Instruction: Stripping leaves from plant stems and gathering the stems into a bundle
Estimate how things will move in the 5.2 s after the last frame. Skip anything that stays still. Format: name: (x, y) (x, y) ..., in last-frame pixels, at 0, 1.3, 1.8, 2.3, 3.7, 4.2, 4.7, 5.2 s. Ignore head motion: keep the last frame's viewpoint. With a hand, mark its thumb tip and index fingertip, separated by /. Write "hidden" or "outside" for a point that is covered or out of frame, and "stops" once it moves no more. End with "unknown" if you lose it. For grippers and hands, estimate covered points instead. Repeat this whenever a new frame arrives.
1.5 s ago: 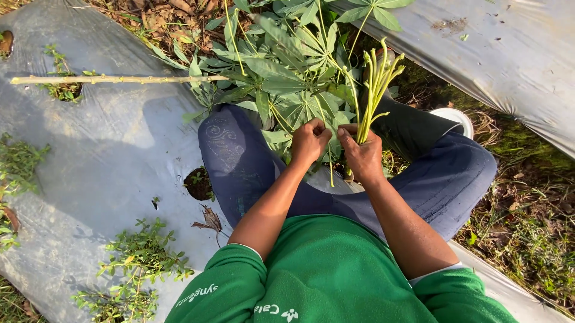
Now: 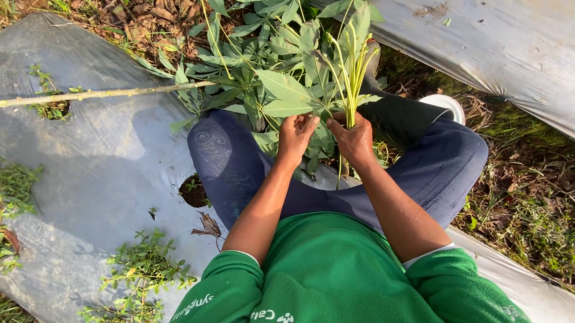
bundle of yellow-green stems: (351, 94) (344, 96) (341, 99) (332, 107) (326, 111) (327, 112) (319, 118) (326, 114)
cassava leaf with its stalk: (323, 108) (321, 119) (324, 123) (322, 125) (318, 129) stops
left hand: (316, 118)/(313, 123) (312, 118)/(312, 126) (308, 131)/(294, 132) (318, 125)/(316, 127) (317, 126)/(313, 130) (312, 123)/(312, 130) (315, 126)/(313, 134) (312, 123)/(311, 129)
right hand: (329, 121)/(335, 117) (325, 124)/(325, 128) (323, 129)/(328, 127) (324, 133)/(326, 130) (321, 139)/(322, 134) (320, 136)/(321, 133) (322, 137)/(327, 137) (320, 134)/(331, 138)

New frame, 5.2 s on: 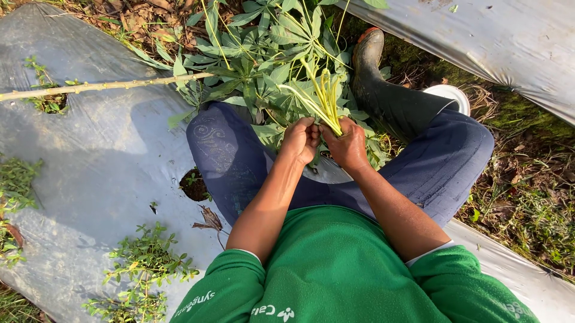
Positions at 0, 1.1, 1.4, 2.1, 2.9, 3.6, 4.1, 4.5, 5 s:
bundle of yellow-green stems: (327, 108) (362, 93) (347, 92) (341, 93) (330, 109) (358, 92) (359, 90) (358, 90) (363, 93)
cassava leaf with its stalk: (318, 126) (311, 113) (320, 119) (329, 123) (328, 128) (328, 121) (328, 116) (330, 118) (323, 133)
left hand: (312, 117)/(311, 122) (308, 112)/(306, 111) (316, 114)/(315, 112) (325, 120)/(327, 123) (327, 122)/(327, 126) (323, 114)/(321, 115) (322, 115)/(323, 115) (328, 120)/(328, 116) (327, 124)/(327, 126)
right hand: (320, 129)/(332, 133) (335, 118)/(337, 112) (329, 121)/(334, 114) (325, 124)/(334, 129) (325, 130)/(340, 132) (338, 122)/(341, 122) (326, 120)/(338, 124) (331, 118)/(337, 124) (336, 124)/(343, 130)

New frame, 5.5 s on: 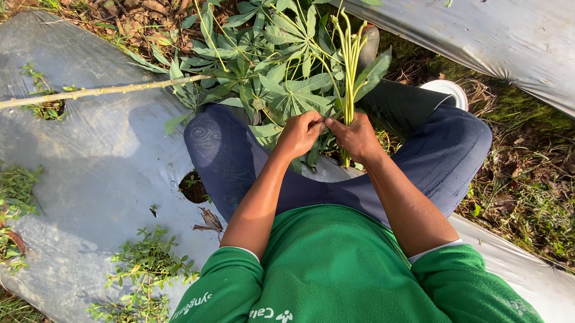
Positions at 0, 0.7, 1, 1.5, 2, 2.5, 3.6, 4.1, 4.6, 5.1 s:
bundle of yellow-green stems: (349, 90) (362, 94) (334, 104) (347, 108) (345, 115) (340, 112) (336, 110) (335, 107) (342, 103) (359, 62)
cassava leaf with its stalk: (324, 122) (311, 132) (314, 134) hidden hidden hidden hidden hidden hidden hidden
cassava leaf with its stalk: hidden hidden hidden hidden (248, 82) (245, 78) (243, 67) (261, 48) (265, 49) (307, 52)
left hand: (323, 127)/(322, 126) (287, 94)/(287, 92) (281, 90)/(282, 90) (258, 97)/(257, 95) (276, 116)/(272, 118) (268, 111)/(260, 109) (278, 105)/(276, 104) (307, 105)/(304, 108) (272, 66)/(275, 70) (314, 72)/(313, 77)
right hand: (329, 118)/(337, 131) (349, 124)/(349, 117) (322, 128)/(331, 135) (331, 127)/(326, 127) (330, 135)/(325, 134) (325, 134)/(321, 133) (321, 132)/(317, 129) (314, 136)/(318, 133) (321, 129)/(321, 128) (329, 89)/(332, 87)

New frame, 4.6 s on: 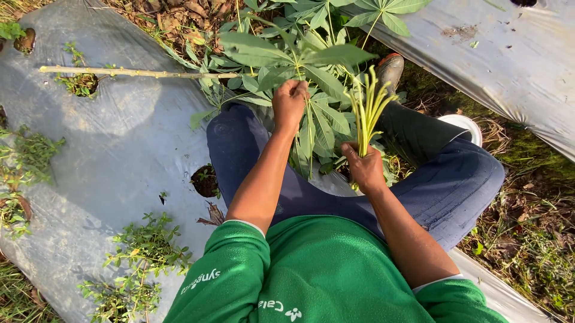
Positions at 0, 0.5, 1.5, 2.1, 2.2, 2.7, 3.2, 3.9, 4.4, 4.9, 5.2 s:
bundle of yellow-green stems: (366, 126) (391, 90) (368, 112) (367, 112) (366, 112) (370, 114) (356, 116) (353, 119) (349, 121) (343, 125) (344, 124)
cassava leaf with its stalk: (297, 65) (339, 73) (341, 127) (342, 131) (341, 133) (346, 130) (342, 132) (344, 132) (338, 136) (343, 135) (343, 134)
left hand: (304, 81)/(305, 85) (345, 93)/(343, 97) (339, 131)/(338, 135) (338, 136)/(339, 148) (338, 136)/(338, 146) (328, 143)/(314, 147) (337, 136)/(337, 141) (337, 134)/(336, 141) (331, 134)/(330, 139) stops
right hand: (342, 147)/(342, 147) (358, 111)/(360, 110) (346, 135)/(347, 135) (344, 138)/(344, 139) (344, 139)/(345, 140) (347, 138)/(348, 139) (339, 145)/(340, 145) (339, 146)/(340, 144) stops

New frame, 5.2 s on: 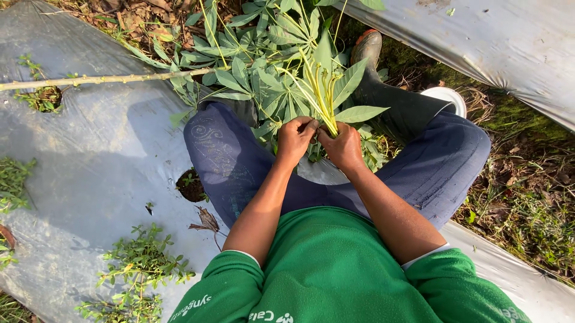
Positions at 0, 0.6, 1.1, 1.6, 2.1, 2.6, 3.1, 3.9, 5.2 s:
bundle of yellow-green stems: (325, 108) (332, 112) (332, 109) (331, 107) (337, 103) (326, 115) (333, 112) (330, 112) (342, 107)
cassava leaf with its stalk: (325, 118) (324, 125) (323, 123) (323, 124) (325, 125) (321, 133) (328, 128) (321, 135) (333, 129)
left hand: (314, 123)/(314, 127) (315, 124)/(315, 125) (320, 122)/(317, 126) (321, 125)/(320, 126) (320, 126)/(318, 128) (317, 132)/(317, 134) (307, 129)/(305, 133) (318, 128)/(319, 132) (311, 128)/(309, 138)

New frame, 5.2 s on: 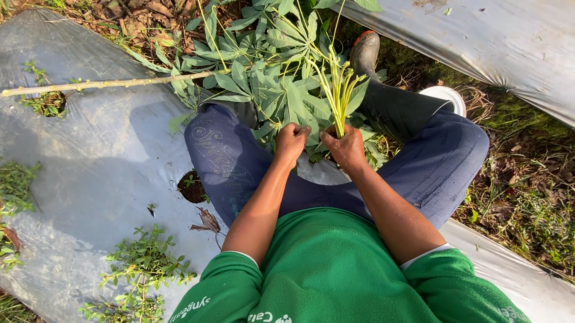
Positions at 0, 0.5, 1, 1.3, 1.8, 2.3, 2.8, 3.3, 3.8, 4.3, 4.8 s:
bundle of yellow-green stems: (339, 106) (338, 107) (337, 108) (333, 111) (362, 88) (304, 121) (344, 106) (343, 105) (334, 96) (280, 80) (288, 71)
cassava leaf with its stalk: (331, 127) (324, 131) (322, 140) (322, 153) (320, 141) (298, 125) hidden hidden hidden hidden hidden
left hand: (309, 127)/(307, 137) (320, 131)/(318, 128) (317, 133)/(319, 132) (320, 141)/(320, 141) (302, 116)/(302, 119) (277, 103)/(278, 104) (267, 106)/(265, 103) (259, 110)/(257, 107) (272, 110)/(263, 107) (282, 100)/(273, 101) (269, 101)/(262, 98)
right hand: (321, 136)/(326, 138) (319, 134)/(321, 135) (321, 134)/(325, 139) (322, 142)/(330, 148) (348, 113)/(348, 125) (305, 144)/(318, 150) (330, 120)/(323, 130) (326, 118)/(321, 127) (318, 115)/(315, 121) (283, 109)/(286, 105) (293, 104)/(296, 106)

